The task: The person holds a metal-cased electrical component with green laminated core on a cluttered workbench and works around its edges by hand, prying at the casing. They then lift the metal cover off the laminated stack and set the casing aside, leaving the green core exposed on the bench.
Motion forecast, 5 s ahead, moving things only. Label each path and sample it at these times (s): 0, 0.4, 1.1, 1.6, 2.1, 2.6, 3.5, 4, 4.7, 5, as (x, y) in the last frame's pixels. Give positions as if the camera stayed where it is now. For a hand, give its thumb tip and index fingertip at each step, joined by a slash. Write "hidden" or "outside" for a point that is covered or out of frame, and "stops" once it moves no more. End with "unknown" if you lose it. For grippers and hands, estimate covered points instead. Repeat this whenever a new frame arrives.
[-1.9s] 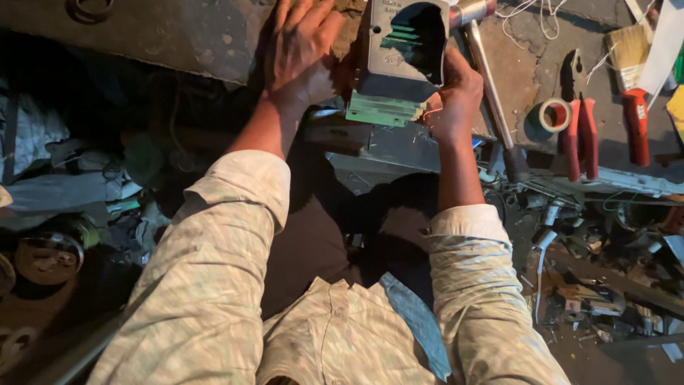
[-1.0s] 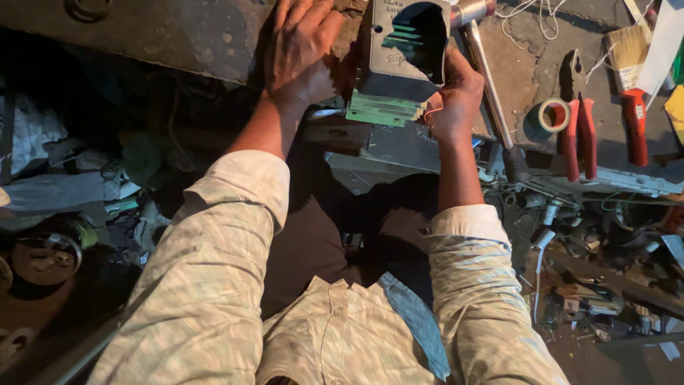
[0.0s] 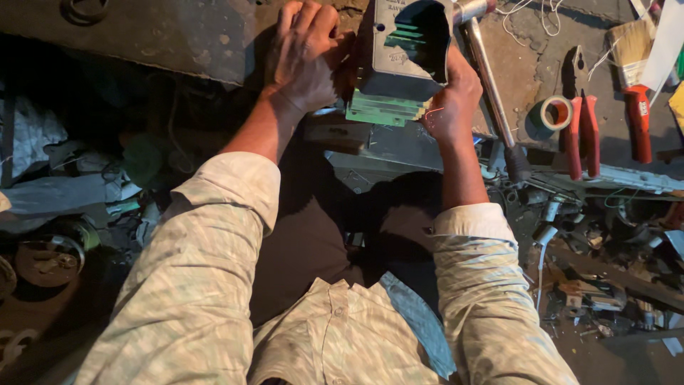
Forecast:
metal-cased transformer with green core: (402, 60) (384, 71) (386, 77) (384, 86) (366, 88) (353, 88) (345, 91) (358, 93) (372, 97) (374, 97)
left hand: (364, 46)/(351, 39) (343, 63)/(329, 58) (344, 71)/(336, 63) (346, 75)/(322, 69) (296, 72)/(302, 88) (298, 100)/(305, 90) (325, 91)/(320, 79) (337, 97)/(330, 83) (336, 92)/(331, 87) (339, 98)/(331, 87)
right hand: (412, 68)/(427, 35) (405, 84)/(409, 53) (404, 89)/(416, 63) (409, 105)/(407, 82) (420, 92)/(413, 97) (408, 105)/(398, 107) (379, 95)/(393, 86) (395, 96)/(399, 87) (383, 107)/(390, 77) (380, 111)/(390, 81)

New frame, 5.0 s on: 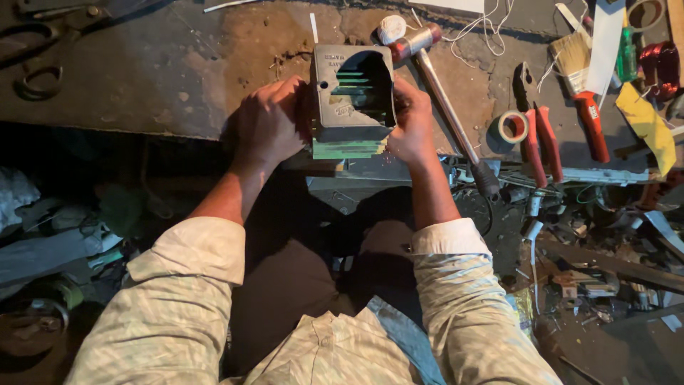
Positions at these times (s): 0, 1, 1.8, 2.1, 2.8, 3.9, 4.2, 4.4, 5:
left hand: (315, 106)/(305, 95) (310, 99)/(298, 87) (313, 85)/(301, 45) (315, 84)/(304, 44) (310, 82)/(301, 48) (306, 78)/(293, 44) (309, 85)/(299, 45) (312, 80)/(294, 44) (319, 83)/(291, 42)
right hand: (360, 115)/(366, 82) (362, 106)/(373, 72) (363, 97)/(368, 64) (360, 100)/(369, 64) (363, 101)/(369, 66) (363, 96)/(366, 71) (361, 97)/(366, 68) (362, 94)/(367, 66) (363, 95)/(368, 72)

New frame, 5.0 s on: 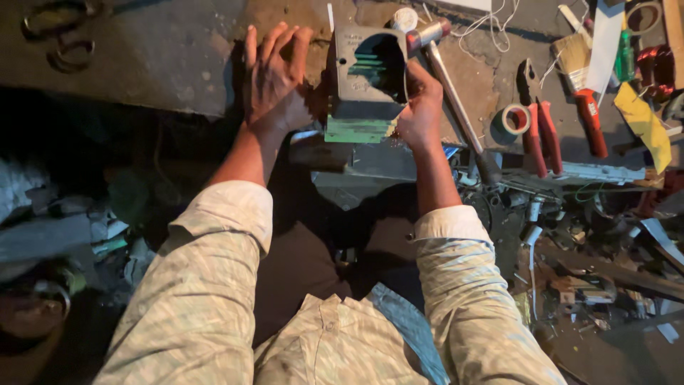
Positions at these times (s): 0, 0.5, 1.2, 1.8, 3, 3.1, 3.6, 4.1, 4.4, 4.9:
left hand: (332, 73)/(308, 32) (328, 73)/(309, 36) (328, 70)/(306, 51) stops
right hand: (375, 85)/(380, 63) (373, 86)/(380, 62) (376, 86)/(384, 62) (382, 76)/(379, 54) (396, 84)/(393, 63) (392, 84)/(391, 71) (375, 85)/(384, 70) stops

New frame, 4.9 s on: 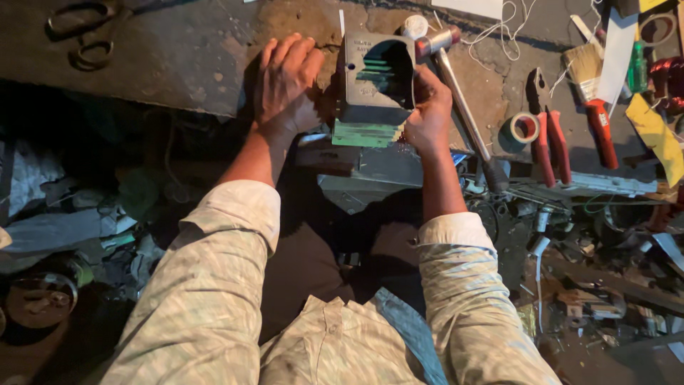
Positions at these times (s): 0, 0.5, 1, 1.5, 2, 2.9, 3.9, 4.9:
right hand: (383, 90)/(391, 64) (385, 91)/(393, 65) (383, 93)/(390, 70) (387, 91)/(394, 66) (384, 90)/(394, 85) (389, 91)/(393, 67) stops

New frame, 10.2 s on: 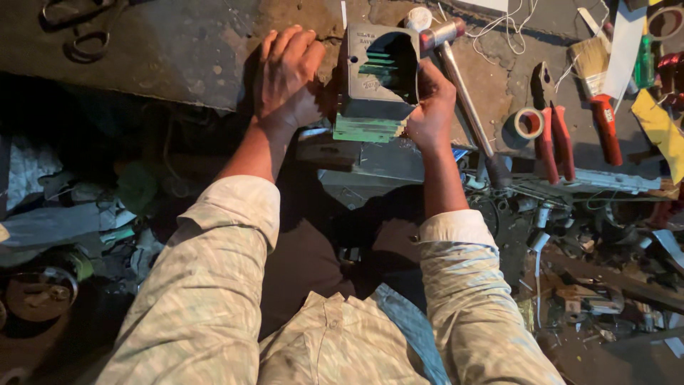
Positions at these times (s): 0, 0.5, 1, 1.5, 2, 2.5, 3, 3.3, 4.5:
right hand: (389, 85)/(395, 64) (396, 80)/(403, 57) (592, 347)/(661, 375) (628, 324)/outside (406, 81)/(404, 76) (393, 92)/(403, 71) (392, 88)/(401, 77) (392, 88)/(403, 73) (406, 90)/(413, 78)

